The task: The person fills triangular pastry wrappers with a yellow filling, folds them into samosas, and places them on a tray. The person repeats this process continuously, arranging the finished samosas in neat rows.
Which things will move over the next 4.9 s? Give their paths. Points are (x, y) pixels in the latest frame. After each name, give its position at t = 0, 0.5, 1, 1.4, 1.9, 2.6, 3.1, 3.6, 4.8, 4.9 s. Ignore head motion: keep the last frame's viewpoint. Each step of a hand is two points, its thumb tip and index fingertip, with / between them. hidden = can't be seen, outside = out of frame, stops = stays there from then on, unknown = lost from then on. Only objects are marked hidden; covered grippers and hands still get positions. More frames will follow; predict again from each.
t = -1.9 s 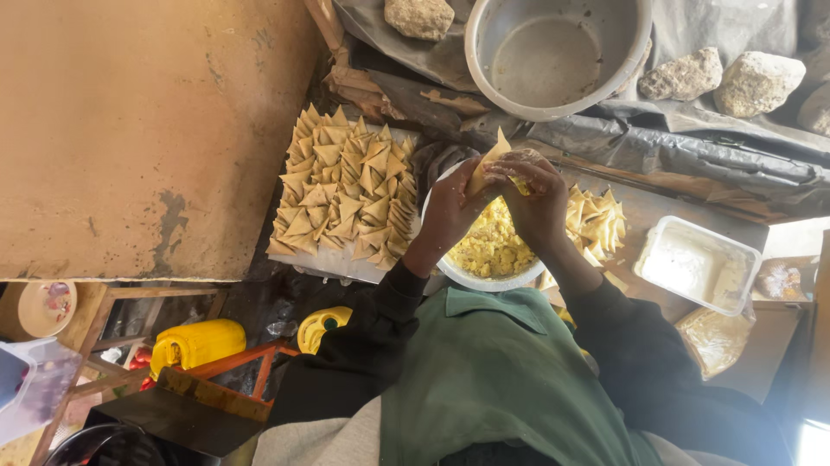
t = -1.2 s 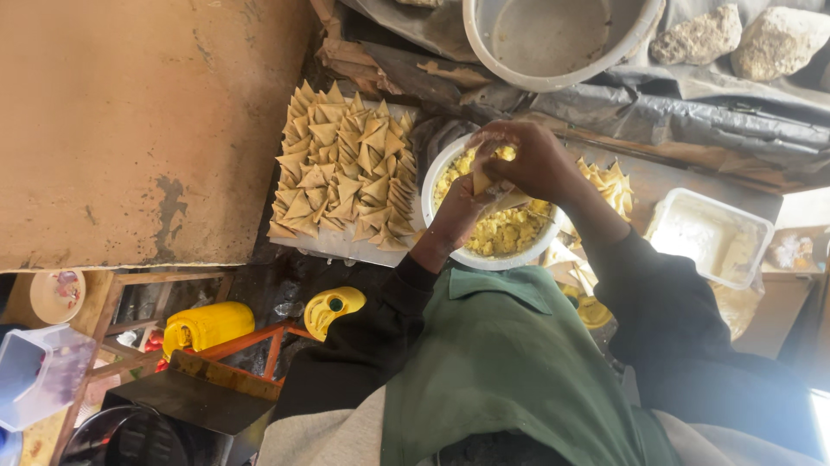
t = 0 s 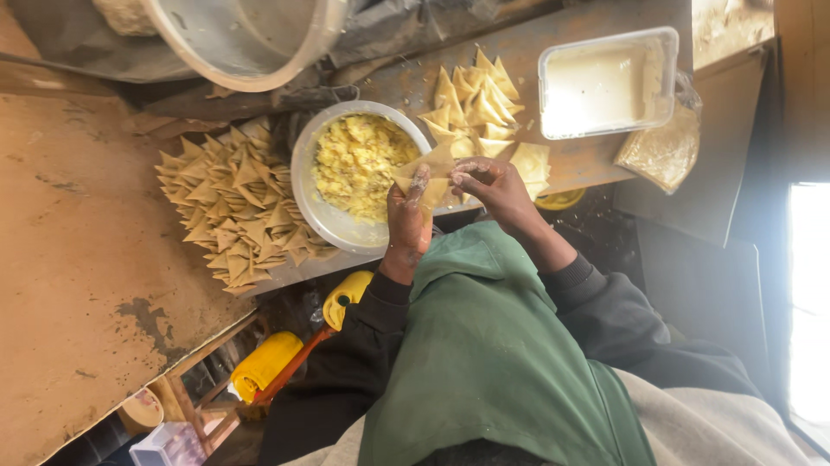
triangular samosa pastry: (428, 173) (461, 158) (445, 156) (428, 176) (358, 227) (330, 220) (335, 225) (341, 232) (366, 239) (367, 240)
left hand: (424, 171)/(426, 158) (466, 161)/(460, 145) (452, 161)/(448, 144) (419, 186)/(426, 167) (346, 236)/(359, 210) (327, 226)/(332, 202) (352, 239)/(354, 226) (341, 242)/(342, 210) (373, 255)/(372, 220) (367, 251)/(373, 220)
right hand: (457, 178)/(452, 173) (520, 131)/(520, 118) (606, 80)/(593, 74) (483, 202)/(448, 166) (414, 246)/(393, 224) (371, 227)/(345, 177) (357, 254)/(309, 221) (355, 232)/(333, 198) (365, 221)/(353, 193) (367, 213)/(354, 184)

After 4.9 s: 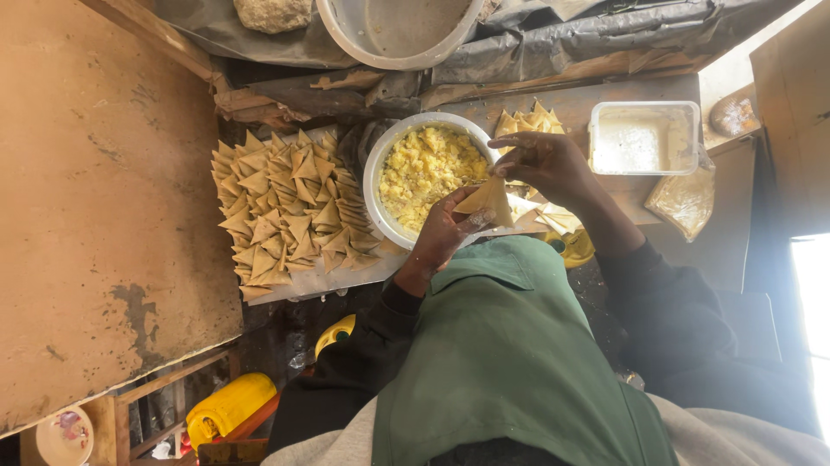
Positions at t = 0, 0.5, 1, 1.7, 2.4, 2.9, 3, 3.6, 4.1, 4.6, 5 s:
triangular samosa pastry: (489, 202) (486, 188) (531, 182) (582, 167) (579, 107) (556, 95) (555, 93) hidden hidden hidden hidden
triangular samosa pastry: hidden hidden hidden hidden (624, 160) (624, 171) (624, 171) (641, 151) (530, 167) (477, 232) (434, 238)
left hand: (489, 212)/(490, 188) (472, 192)/(491, 181) (516, 177)/(525, 167) (574, 170)/(574, 161) (575, 115)/(578, 102) (553, 98)/(551, 85) (554, 93)/(552, 83) (585, 107)/(578, 93) (522, 189)/(529, 165) (488, 252)/(484, 228) (452, 256)/(445, 246)
right hand: (502, 170)/(492, 143) (509, 205)/(492, 183) (548, 159)/(544, 136) (630, 161)/(629, 142) (612, 179)/(610, 161) (624, 168)/(625, 163) (634, 165)/(634, 160) (675, 149)/(675, 141) (559, 178)/(557, 154) (479, 231)/(476, 216) (438, 262)/(429, 239)

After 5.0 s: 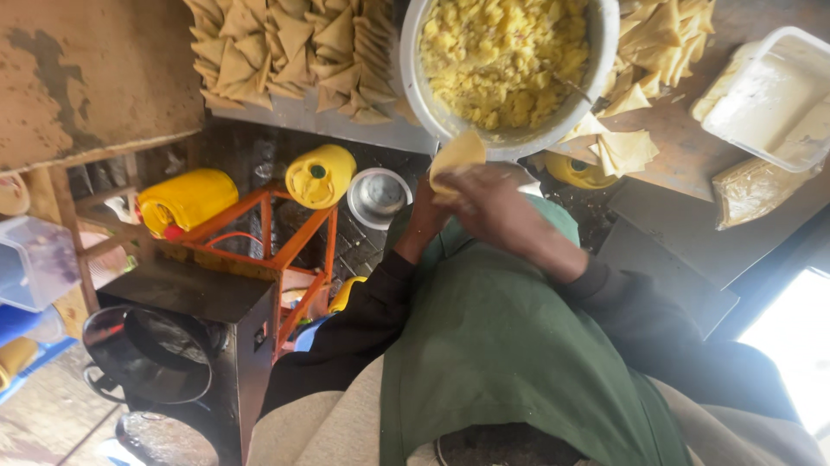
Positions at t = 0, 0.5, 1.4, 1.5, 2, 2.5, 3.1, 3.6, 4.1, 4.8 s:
triangular samosa pastry: (456, 162) (387, 158) (337, 141) (357, 135) (487, 107) (477, 121) (468, 128) (470, 96) (580, 74) (509, 66)
metal spoon: (572, 88) (539, 111) (506, 134) (500, 136) (488, 129) (503, 161) (496, 170) hidden hidden hidden
left hand: (467, 186)/(463, 170) (409, 163)/(410, 137) (370, 147)/(337, 127) (377, 148)/(340, 121) (495, 140)/(484, 89) (478, 138)/(477, 103) (470, 154)/(464, 117) (489, 139)/(489, 102) (561, 143)/(576, 64) (514, 124)/(518, 66)
right hand: (456, 202)/(456, 173) (587, 102)/(587, 82) (533, 134)/(524, 134) (526, 133)/(512, 134) (530, 161)/(516, 132) (553, 200)/(533, 167) (532, 194)/(501, 167) (538, 126)/(537, 119) (533, 155)/(545, 135) (493, 97)/(497, 65)

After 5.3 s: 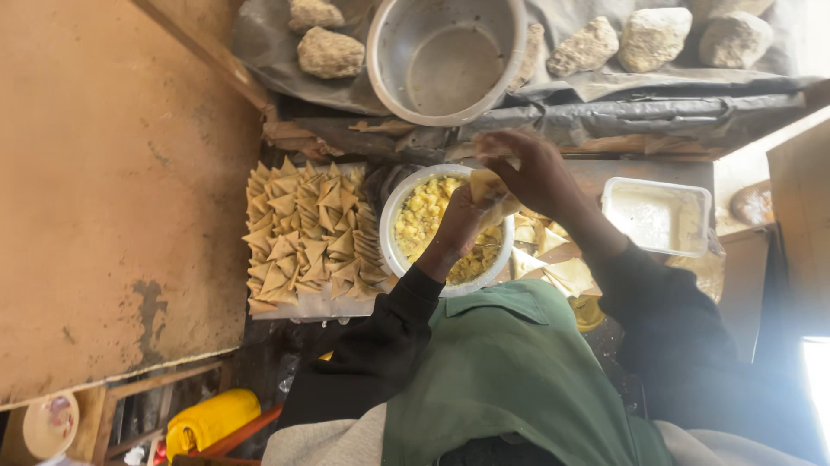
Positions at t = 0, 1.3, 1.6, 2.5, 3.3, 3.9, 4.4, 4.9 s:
triangular samosa pastry: (490, 189) (574, 216) (575, 205) (533, 222) (527, 229) (518, 230) (531, 230) (518, 248)
left hand: (500, 187)/(508, 186) (578, 218)/(572, 203) (574, 209)/(571, 197) (527, 221)/(536, 210) (525, 235)/(529, 225) (519, 241)/(522, 225) (532, 248)/(533, 217) (507, 254)/(513, 240)
right hand: (489, 168)/(485, 132) (706, 218)/(717, 201) (714, 219)/(706, 208) (579, 256)/(557, 228) (570, 243)/(544, 195) (566, 232)/(539, 192) (545, 237)/(542, 199) (535, 246)/(522, 208)

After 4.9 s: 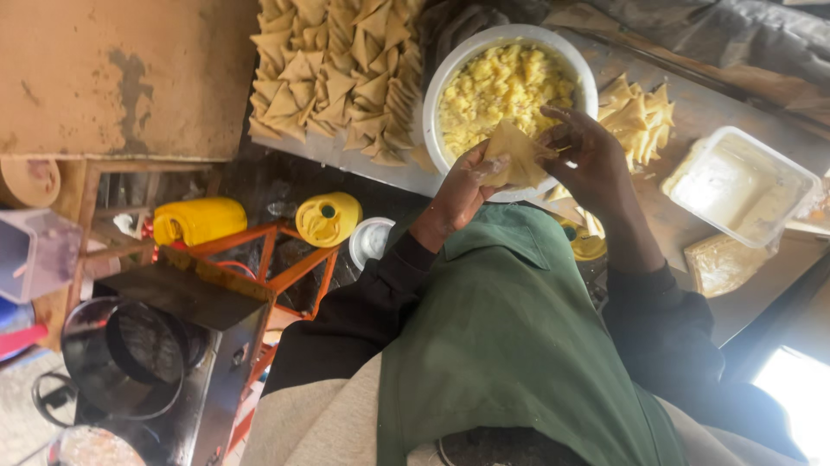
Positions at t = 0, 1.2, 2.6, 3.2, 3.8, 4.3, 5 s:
triangular samosa pastry: (516, 155) (513, 184) (549, 186) (640, 164) (600, 171) (546, 162) (511, 164)
left hand: (500, 158)/(514, 141) (506, 189)/(512, 171) (549, 177)/(557, 165) (640, 170)/(652, 133) (603, 195)/(604, 112) (555, 193)/(553, 150) (527, 176)/(521, 154)
right hand: (536, 161)/(542, 105) (538, 149)/(540, 119) (590, 174)/(601, 149) (688, 178)/(719, 147) (602, 193)/(604, 181) (545, 193)/(564, 168) (592, 209)/(600, 199)

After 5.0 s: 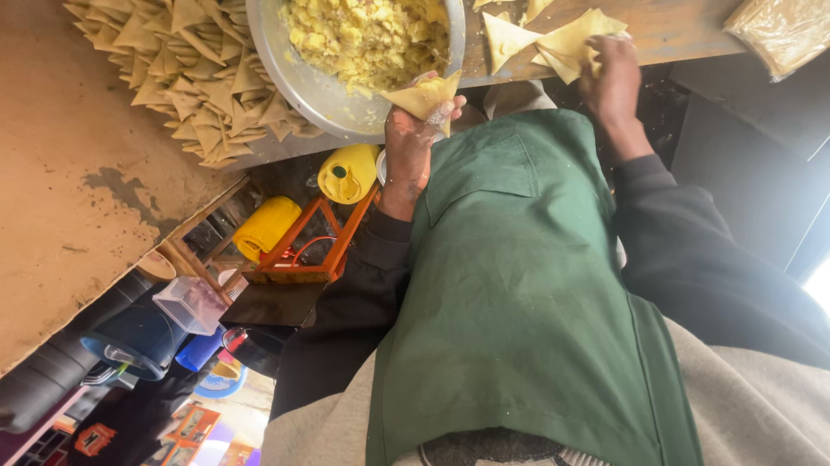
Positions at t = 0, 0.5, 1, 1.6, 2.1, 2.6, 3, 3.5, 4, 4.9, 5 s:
triangular samosa pastry: (427, 98) (392, 121) (403, 130) (442, 131) (464, 114) (455, 112) (447, 105) (428, 103) (435, 107) (455, 108) (454, 104)
left hand: (447, 106)/(436, 75) (408, 127)/(401, 101) (424, 138)/(412, 115) (472, 140)/(454, 113) (492, 125)/(480, 96) (471, 119)/(460, 94) (458, 108)/(441, 87) (446, 103)/(418, 83) (451, 109)/(429, 81) (470, 119)/(456, 87) (470, 114)/(453, 86)
right hand: (584, 64)/(591, 44) (511, 69)/(524, 56) (517, 54)/(506, 37) (528, 58)/(530, 50) (664, 27)/(641, 40) outside outside (498, 135)/(449, 80) (493, 143)/(444, 105) (528, 131)/(488, 107) (539, 129)/(498, 89)

